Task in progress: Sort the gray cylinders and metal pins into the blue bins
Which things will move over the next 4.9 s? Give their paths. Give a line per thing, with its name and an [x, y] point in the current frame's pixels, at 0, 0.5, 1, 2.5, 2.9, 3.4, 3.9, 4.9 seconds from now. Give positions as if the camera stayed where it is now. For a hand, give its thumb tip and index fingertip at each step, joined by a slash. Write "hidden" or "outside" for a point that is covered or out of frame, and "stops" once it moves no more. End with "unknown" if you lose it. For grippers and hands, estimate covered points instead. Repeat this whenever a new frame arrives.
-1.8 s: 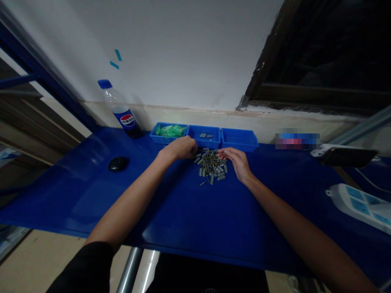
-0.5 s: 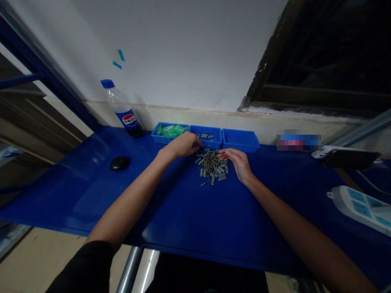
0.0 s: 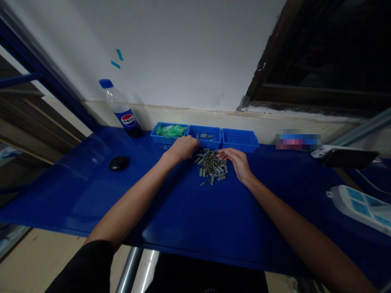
gray cylinder: hidden [201, 147] [205, 136] hidden hidden hidden hidden hidden
gray cylinder: hidden hidden hidden [206, 154] [208, 151] [205, 132] hidden hidden
left hand: [190, 150]/[195, 151] [198, 146]/[203, 147] [202, 139]/[206, 136] [206, 156]/[208, 155] [210, 154]/[210, 151] [204, 138]/[205, 131] [197, 160]/[203, 158] [207, 149]/[207, 148]
right hand: [225, 151]/[219, 153] [225, 152]/[219, 153] [225, 152]/[219, 154] [230, 155]/[233, 152] [224, 152]/[232, 150] [225, 152]/[230, 151] stops

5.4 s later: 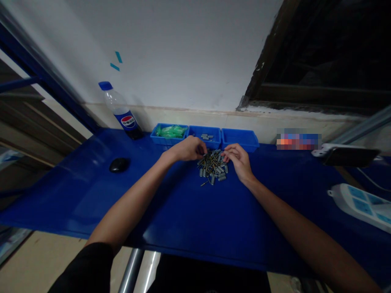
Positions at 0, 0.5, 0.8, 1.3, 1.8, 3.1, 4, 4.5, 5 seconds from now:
gray cylinder: hidden hidden hidden [202, 151] [207, 138] hidden hidden hidden hidden
left hand: [202, 157]/[207, 154] [195, 160]/[204, 156] [197, 160]/[204, 155] [198, 154]/[203, 151] [201, 139]/[207, 141] [197, 174]/[205, 169] [203, 149]/[207, 149] [209, 145]/[209, 145] [204, 163]/[207, 162]

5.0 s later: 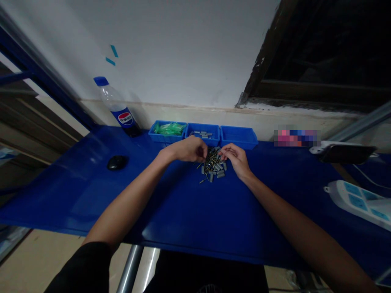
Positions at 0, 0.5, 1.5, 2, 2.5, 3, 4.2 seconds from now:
left hand: [203, 160]/[206, 159] [196, 170]/[203, 166] [202, 139]/[206, 139] [190, 157]/[197, 152] [193, 153]/[199, 152] [202, 133]/[202, 130] [199, 147]/[206, 148]

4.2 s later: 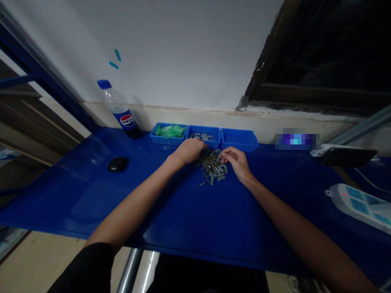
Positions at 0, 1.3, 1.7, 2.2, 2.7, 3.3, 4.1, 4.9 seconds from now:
gray cylinder: hidden [206, 150] [205, 137] hidden hidden hidden hidden hidden
left hand: [199, 149]/[206, 150] [206, 146]/[208, 148] [203, 138]/[206, 135] [200, 155]/[204, 154] [200, 151]/[204, 151] [201, 149]/[205, 148] [206, 142]/[209, 141] [209, 150]/[212, 149]

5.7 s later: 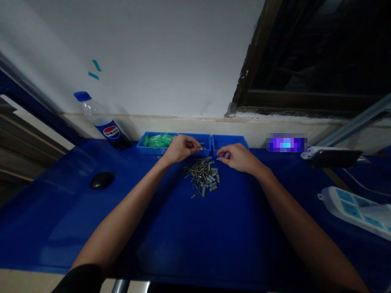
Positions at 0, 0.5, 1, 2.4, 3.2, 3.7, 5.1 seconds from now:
gray cylinder: hidden hidden [217, 165] [202, 146] hidden hidden hidden
gray cylinder: hidden hidden hidden hidden [214, 157] [202, 146] hidden
left hand: [200, 151]/[201, 149] [201, 147]/[204, 147] [204, 154]/[207, 154] [201, 146]/[201, 143] [209, 155]/[212, 153] [204, 147]/[202, 144] [211, 156]/[213, 155]
right hand: [220, 159]/[216, 157] [224, 164]/[218, 163] [219, 166]/[216, 165] [219, 166]/[210, 165] [215, 161]/[216, 154] [218, 163]/[209, 161] [212, 157]/[213, 156]

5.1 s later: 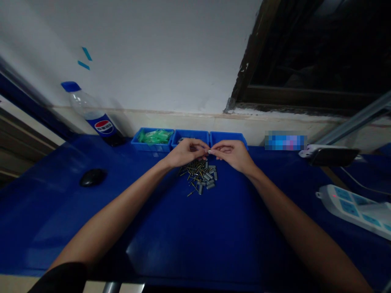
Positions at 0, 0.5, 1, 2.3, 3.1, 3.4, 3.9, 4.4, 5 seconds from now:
gray cylinder: [210, 151] [203, 151] [199, 144] hidden hidden hidden hidden hidden hidden
gray cylinder: hidden hidden hidden hidden [209, 156] [207, 155] [199, 143] hidden hidden
left hand: [208, 153]/[210, 152] [203, 147]/[202, 146] [197, 146]/[200, 145] [201, 161]/[206, 160] [207, 155]/[209, 154] [202, 156]/[206, 151] [196, 145]/[198, 143] [198, 148]/[202, 147] [205, 155]/[208, 154]
right hand: [209, 154]/[211, 153] [210, 154]/[211, 151] [214, 160]/[205, 157] [218, 165]/[220, 165] [210, 159]/[217, 154] [209, 158]/[213, 154] [213, 166]/[211, 167] [211, 161]/[208, 157] [206, 159]/[209, 152]

